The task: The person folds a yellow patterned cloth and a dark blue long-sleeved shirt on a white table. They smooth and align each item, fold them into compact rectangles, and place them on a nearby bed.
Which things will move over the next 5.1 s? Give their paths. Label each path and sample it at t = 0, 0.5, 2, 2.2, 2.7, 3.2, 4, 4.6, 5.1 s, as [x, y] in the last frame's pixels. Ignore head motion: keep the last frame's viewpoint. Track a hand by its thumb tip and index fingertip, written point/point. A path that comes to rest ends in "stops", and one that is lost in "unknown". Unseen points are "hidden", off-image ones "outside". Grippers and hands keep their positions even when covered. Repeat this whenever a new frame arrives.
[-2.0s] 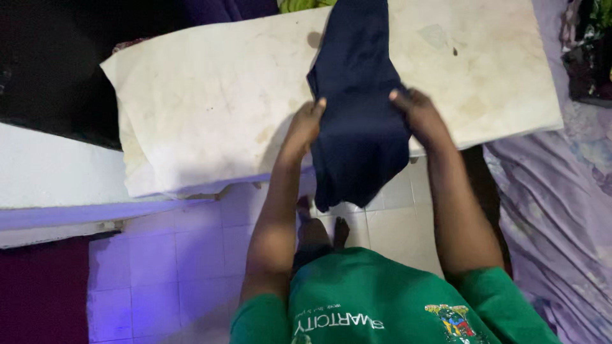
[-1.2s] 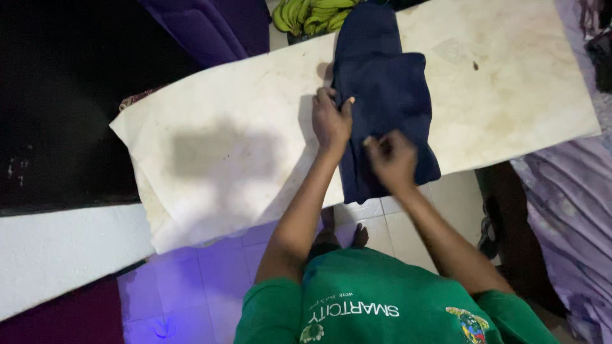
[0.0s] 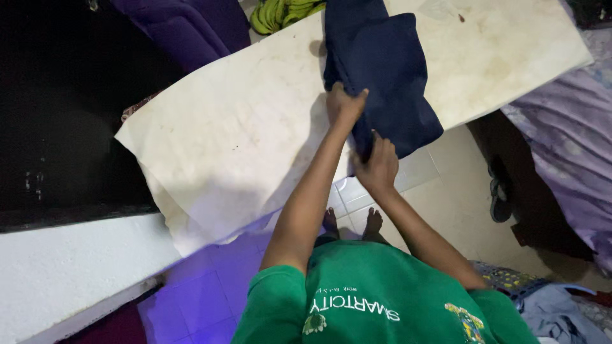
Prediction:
dark blue garment: [382, 76] [379, 84] [383, 88] [383, 87] [367, 78] [369, 83] [376, 102] [378, 106] [384, 117]
left hand: [366, 91]/[342, 85] [358, 94]/[339, 82] [385, 161]/[383, 159] [384, 158]/[374, 152] [341, 74]/[326, 82] [345, 64]/[329, 53] [340, 77]/[345, 66] [368, 98]/[321, 100] [379, 118]/[360, 108]
right hand: [356, 156]/[375, 136] [380, 159]/[375, 140] [426, 149]/[419, 133] [428, 144]/[417, 137] [403, 69]/[406, 71] [369, 30]/[366, 28] [409, 82]/[395, 60] [385, 116]/[387, 83] [402, 127]/[401, 115]

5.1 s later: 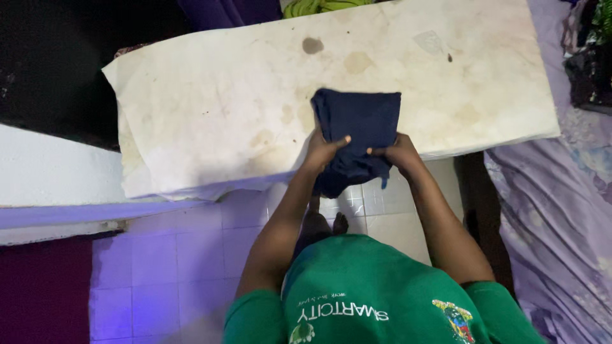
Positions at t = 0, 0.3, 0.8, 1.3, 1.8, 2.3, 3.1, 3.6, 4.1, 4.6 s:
dark blue garment: [357, 137] [363, 118] [351, 97] [356, 90] [362, 102] [359, 98] [360, 85] [367, 91] [368, 85] [365, 104]
left hand: [350, 136]/[339, 122] [349, 110]/[334, 91] [330, 66]/[319, 33] [339, 119]/[321, 112] [362, 142]/[354, 145] [339, 136]/[328, 130] [355, 136]/[355, 108] [351, 140]/[347, 116] [344, 154]/[327, 153] [346, 174]/[337, 162]
right hand: [369, 151]/[374, 139] [382, 124]/[384, 107] [355, 86]/[361, 51] [362, 123]/[370, 102] [347, 177]/[369, 168] [331, 201]/[339, 180] [327, 167]/[345, 143] [374, 171]/[372, 157] [393, 144]/[415, 140] [378, 177]/[383, 161]

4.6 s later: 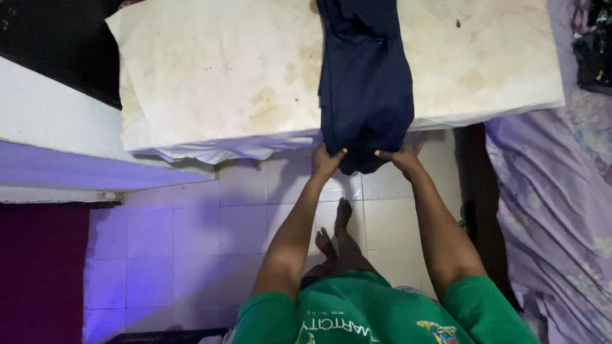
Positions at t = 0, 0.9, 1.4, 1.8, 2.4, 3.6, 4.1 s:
dark blue garment: [366, 78] [362, 56] [375, 63] [371, 74] [375, 72] [374, 73] [363, 73]
left hand: [346, 150]/[337, 139] [322, 30]/[308, 16] [351, 76]/[333, 73] [338, 76]/[327, 72] [343, 112]/[326, 101] [344, 125]/[324, 118] [332, 76]/[322, 67]
right hand: [378, 153]/[383, 138] [402, 5]/outside [348, 126]/[357, 125] [334, 132]/[340, 120] [345, 143]/[360, 141] [393, 115]/[416, 106] [400, 63]/[410, 63]

